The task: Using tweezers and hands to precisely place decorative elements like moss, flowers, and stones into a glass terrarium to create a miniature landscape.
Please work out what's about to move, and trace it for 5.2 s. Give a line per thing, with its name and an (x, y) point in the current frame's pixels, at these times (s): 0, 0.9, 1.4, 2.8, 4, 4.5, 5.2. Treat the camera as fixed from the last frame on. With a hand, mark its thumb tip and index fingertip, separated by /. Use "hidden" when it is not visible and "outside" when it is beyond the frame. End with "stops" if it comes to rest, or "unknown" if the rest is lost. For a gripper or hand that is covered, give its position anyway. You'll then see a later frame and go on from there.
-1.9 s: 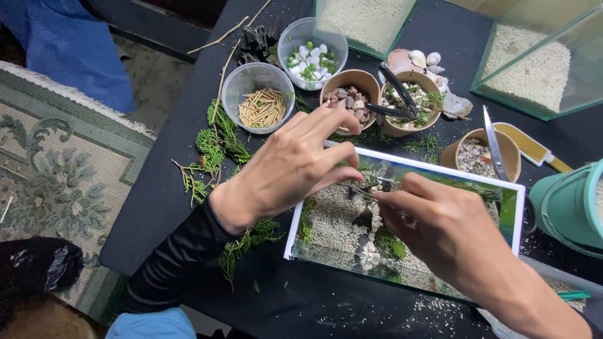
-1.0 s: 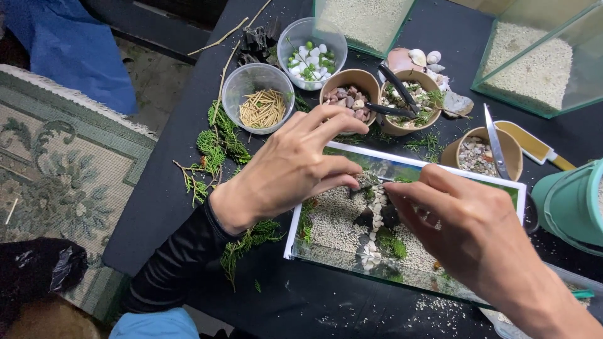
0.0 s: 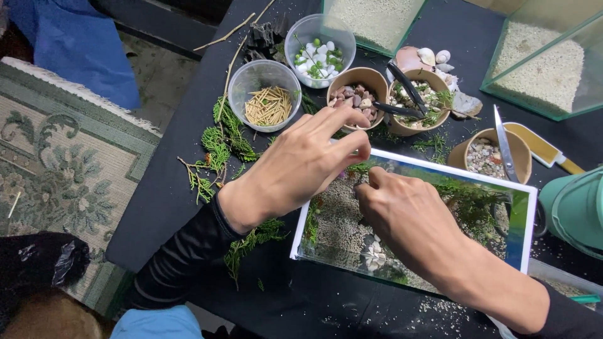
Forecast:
right hand: (375, 198)/(375, 198) (367, 196)/(373, 197) (364, 196)/(372, 200) (368, 194)/(368, 199) (362, 198)/(365, 202) (369, 197)/(369, 201) (367, 203)/(363, 197)

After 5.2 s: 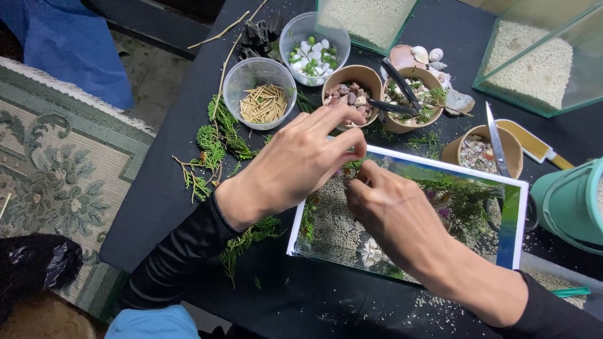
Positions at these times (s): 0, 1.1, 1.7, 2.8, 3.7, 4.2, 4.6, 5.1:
metal tweezers: hidden hidden hidden hidden (409, 213) (429, 227) stops
left hand: (356, 158)/(355, 149) (356, 156)/(355, 149) (355, 156)/(354, 150) (356, 156)/(354, 149) (349, 143)/(342, 122) (251, 143)/(249, 130) (251, 91)/(251, 92) (243, 87)/(254, 98)
right hand: (362, 200)/(358, 194) (372, 187)/(356, 186) (375, 187)/(355, 186) (374, 188)/(357, 187) (421, 227)/(410, 208) (430, 241)/(428, 217) stops

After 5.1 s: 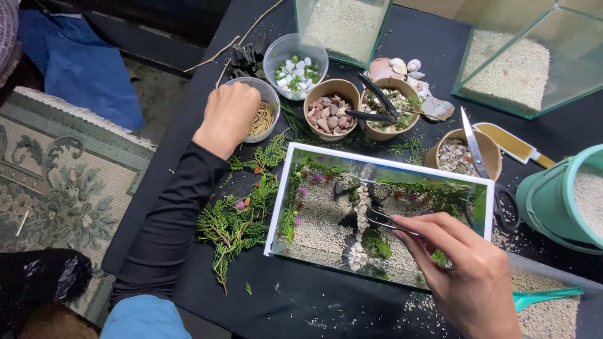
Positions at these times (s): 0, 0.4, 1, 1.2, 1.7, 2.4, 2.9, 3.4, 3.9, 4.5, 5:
metal tweezers: (396, 224) (394, 225) (394, 222) (395, 213) (390, 197) hidden hidden hidden hidden hidden hidden
left hand: (233, 104)/(243, 114) (240, 102)/(248, 103) (266, 110)/(264, 101) (296, 110)/(295, 117) (350, 182)/(353, 171) (337, 166)/(333, 147) (326, 161)/(330, 147) stops
right hand: (397, 239)/(392, 215) (396, 241)/(393, 216) (396, 239)/(393, 211) (401, 234)/(394, 196) (384, 205)/(379, 182) (372, 209)/(365, 197) (371, 202)/(355, 197) (365, 199)/(356, 199) (367, 198)/(352, 196) (362, 194)/(351, 195) (357, 199)/(354, 205)

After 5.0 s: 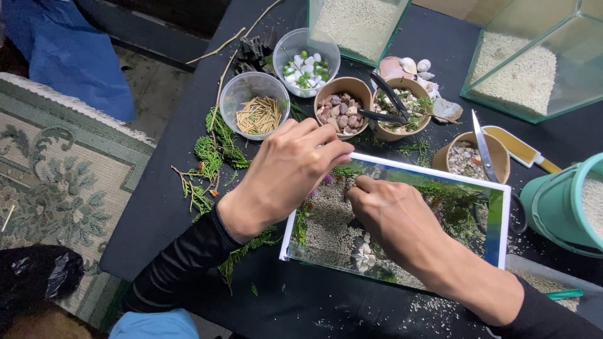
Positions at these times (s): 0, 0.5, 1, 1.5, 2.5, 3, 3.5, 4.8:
metal tweezers: hidden hidden hidden (408, 234) (418, 234) (418, 217) (395, 196) (416, 210)
left hand: (344, 160)/(346, 147) (345, 158)/(346, 148) (348, 162)/(344, 144) (241, 118)/(241, 99) (252, 100)/(254, 101) (272, 101)/(277, 83) (363, 186)/(364, 186) (372, 211)/(367, 198)
right hand: (368, 201)/(365, 206) (372, 199)/(362, 201) (357, 209)/(350, 198) (408, 246)/(400, 219) (411, 243)/(406, 215) (420, 236)/(414, 198) (382, 205)/(380, 185) (423, 229)/(403, 199)

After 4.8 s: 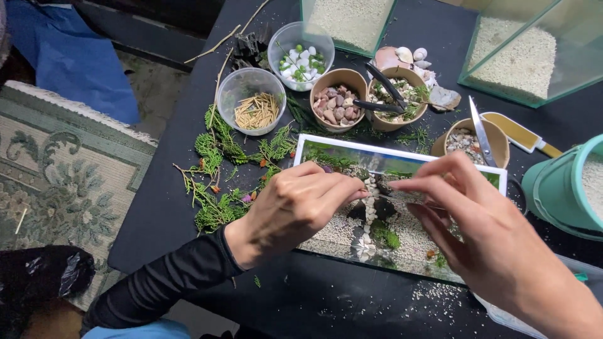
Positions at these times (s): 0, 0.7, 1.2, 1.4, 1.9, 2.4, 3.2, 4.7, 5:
metal tweezers: (407, 196) (382, 194) hidden hidden hidden hidden hidden hidden hidden
left hand: (363, 198)/(359, 186) (366, 202)/(355, 179) (346, 165)/(344, 155) stops
right hand: (415, 214)/(394, 185) (396, 207)/(380, 189) (360, 191)/(369, 194) (360, 186)/(365, 191) (360, 189)/(363, 190) (360, 189)/(361, 190) (358, 186)/(359, 189) (359, 189)/(353, 191) (355, 191)/(358, 197)

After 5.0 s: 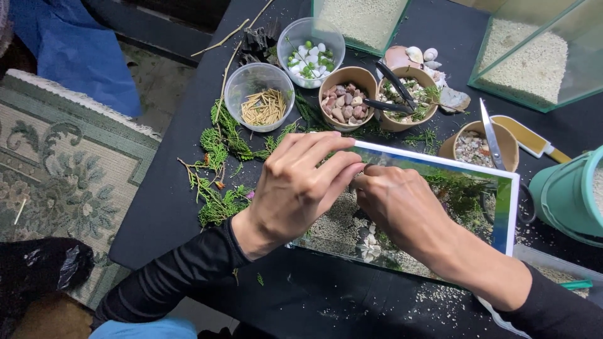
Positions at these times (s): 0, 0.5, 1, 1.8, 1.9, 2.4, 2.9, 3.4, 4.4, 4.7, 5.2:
metal tweezers: hidden hidden hidden hidden hidden hidden hidden (412, 210) (429, 216) (428, 217) (438, 221)
left hand: (359, 164)/(355, 158) (358, 162)/(354, 159) (358, 163)/(355, 157) (351, 155)/(353, 137) (351, 154)/(351, 136) (351, 156)/(353, 137) (352, 156)/(350, 137) (342, 140)/(332, 112) (245, 91)/(253, 100) (240, 93)/(251, 96) (235, 89)/(241, 95)
right hand: (363, 190)/(366, 196) (362, 186)/(361, 191) (371, 184)/(361, 179) (357, 178)/(352, 173) (359, 178)/(351, 174) (360, 179)/(358, 181) (370, 178)/(355, 166) (430, 230)/(416, 204) (437, 233)/(437, 210) (436, 231)/(435, 209) (435, 237)/(439, 199)

